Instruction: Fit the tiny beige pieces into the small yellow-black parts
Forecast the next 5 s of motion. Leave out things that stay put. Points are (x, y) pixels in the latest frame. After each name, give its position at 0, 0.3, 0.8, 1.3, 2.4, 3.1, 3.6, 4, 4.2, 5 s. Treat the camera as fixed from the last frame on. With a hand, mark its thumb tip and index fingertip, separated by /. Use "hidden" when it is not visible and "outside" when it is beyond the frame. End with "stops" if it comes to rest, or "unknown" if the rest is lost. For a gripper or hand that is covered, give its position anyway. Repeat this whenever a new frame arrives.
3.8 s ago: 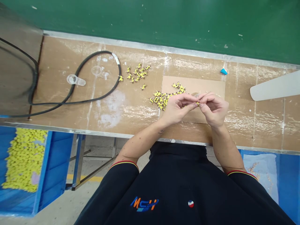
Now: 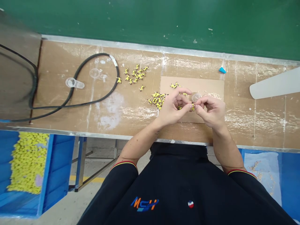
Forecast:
tiny beige piece: hidden hidden hidden hidden hidden hidden hidden hidden (212, 100) (199, 105)
left hand: (195, 106)/(191, 96) (195, 108)/(191, 97) (197, 108)/(194, 102) (153, 74)/(149, 70) (157, 96)/(159, 95) (159, 88)/(163, 85) (163, 93)/(168, 92) (159, 84)/(167, 82) (171, 87)/(174, 84) (197, 108)/(196, 108)
right hand: (194, 106)/(195, 109) (194, 107)/(195, 111) (194, 107)/(195, 110) (199, 104)/(198, 105) (208, 103)/(206, 104) (210, 105)/(209, 108) (213, 104)/(214, 106) (213, 103)/(211, 104) (214, 101)/(211, 102) (199, 108)/(201, 107)

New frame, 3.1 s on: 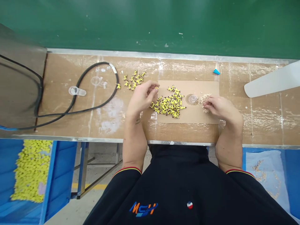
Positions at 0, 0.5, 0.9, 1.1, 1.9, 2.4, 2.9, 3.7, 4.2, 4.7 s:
tiny beige piece: hidden hidden hidden (208, 100) (194, 106) (194, 108) (192, 107) (199, 97) (191, 105) (191, 103)
left hand: (156, 91)/(160, 89) (161, 96)/(165, 94) (156, 88)/(164, 85) (167, 89)/(170, 86) (193, 108)/(192, 108) (194, 111)/(195, 110) (192, 108)/(191, 109) (176, 92)/(178, 89) (193, 104)/(191, 108) (191, 104)/(189, 106)
right hand: (207, 106)/(206, 109) (210, 104)/(210, 106) (210, 104)/(208, 105) (210, 102)/(207, 103) (195, 109)/(196, 107) (192, 112)/(195, 101) (191, 108)/(191, 108) (201, 98)/(200, 100) (191, 106)/(190, 108) (192, 103)/(191, 106)

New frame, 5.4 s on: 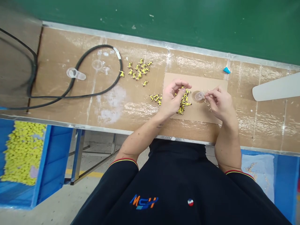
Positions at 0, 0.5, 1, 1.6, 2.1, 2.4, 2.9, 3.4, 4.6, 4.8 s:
small yellow-black part: (183, 88) (187, 88) (191, 90) (188, 91) (188, 92) (189, 92) (195, 97) (199, 103) stops
tiny beige piece: (204, 96) (203, 96) (203, 96) (202, 96) (202, 96) (202, 98) (210, 97) (201, 101) hidden hidden
left hand: (188, 88)/(188, 86) (192, 92)/(188, 85) (195, 94)/(190, 87) (190, 93)/(191, 87) (190, 94)/(192, 91) (192, 94)/(193, 91) (199, 99)/(196, 94) (201, 104)/(200, 100) (200, 103)/(202, 100) (200, 103)/(203, 101)
right hand: (206, 97)/(203, 97) (205, 97)/(202, 98) (205, 97)/(202, 98) (204, 97)/(202, 99) (204, 98)/(202, 98) (205, 98)/(202, 99) (211, 97)/(209, 99) (201, 102)/(201, 104) (199, 101)/(200, 104) (199, 101)/(201, 106)

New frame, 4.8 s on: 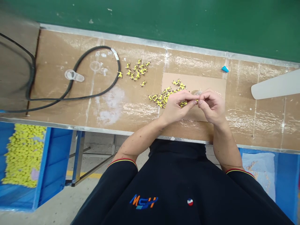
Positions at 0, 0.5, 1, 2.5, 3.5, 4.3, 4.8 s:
left hand: (198, 102)/(202, 101) (196, 103)/(202, 104) (194, 102)/(201, 103) (171, 77)/(170, 76) (151, 94)/(151, 95) (162, 91)/(163, 88) (167, 90)/(170, 91)
right hand: (198, 100)/(199, 105) (197, 101)/(199, 107) (193, 102)/(199, 105) (202, 101)/(205, 99) (212, 101)/(212, 99) (210, 102)/(208, 105) (210, 103)/(209, 106)

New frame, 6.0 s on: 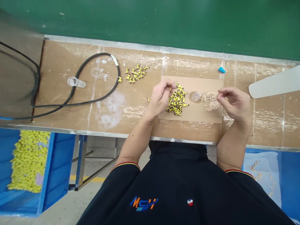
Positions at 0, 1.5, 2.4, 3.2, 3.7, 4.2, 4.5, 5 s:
small yellow-black part: hidden hidden hidden (178, 97) (181, 95) (183, 96) (182, 96) (191, 100)
tiny beige piece: (218, 92) (200, 97) (198, 97) (208, 97) (208, 99) (206, 101) (203, 103) (197, 105)
left hand: (169, 87)/(174, 91) (175, 91)/(177, 86) (175, 93)/(180, 91) (182, 103)/(186, 96) (188, 96)/(188, 93) (191, 98)/(189, 100) (190, 98)/(190, 99) (192, 102)/(188, 100)
right hand: (217, 97)/(216, 95) (203, 97)/(200, 98) (201, 98)/(198, 99) (207, 97)/(206, 99) (207, 100)/(207, 101) (204, 102)/(204, 102) (202, 104)/(202, 104) (197, 106)/(198, 107)

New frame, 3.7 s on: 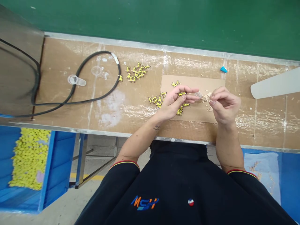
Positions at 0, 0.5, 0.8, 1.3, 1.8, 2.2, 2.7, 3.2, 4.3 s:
small yellow-black part: (182, 94) (184, 95) (184, 96) (192, 99) (193, 101) (193, 101) (194, 104) stops
tiny beige piece: (210, 99) (207, 101) (204, 103) (199, 105) (196, 106) (197, 103) hidden hidden hidden
left hand: (189, 96)/(189, 93) (193, 98)/(190, 99) (191, 97)/(191, 99) (193, 102)/(189, 99) (194, 103)/(189, 101) (196, 106)/(192, 97) (197, 104)/(196, 101) (197, 104)/(195, 101) (194, 106)/(196, 104)
right hand: (208, 100)/(208, 101) (206, 102)/(206, 102) (204, 104)/(204, 104) (199, 106)/(199, 107) (196, 108)/(196, 110) (196, 104)/(197, 105) stops

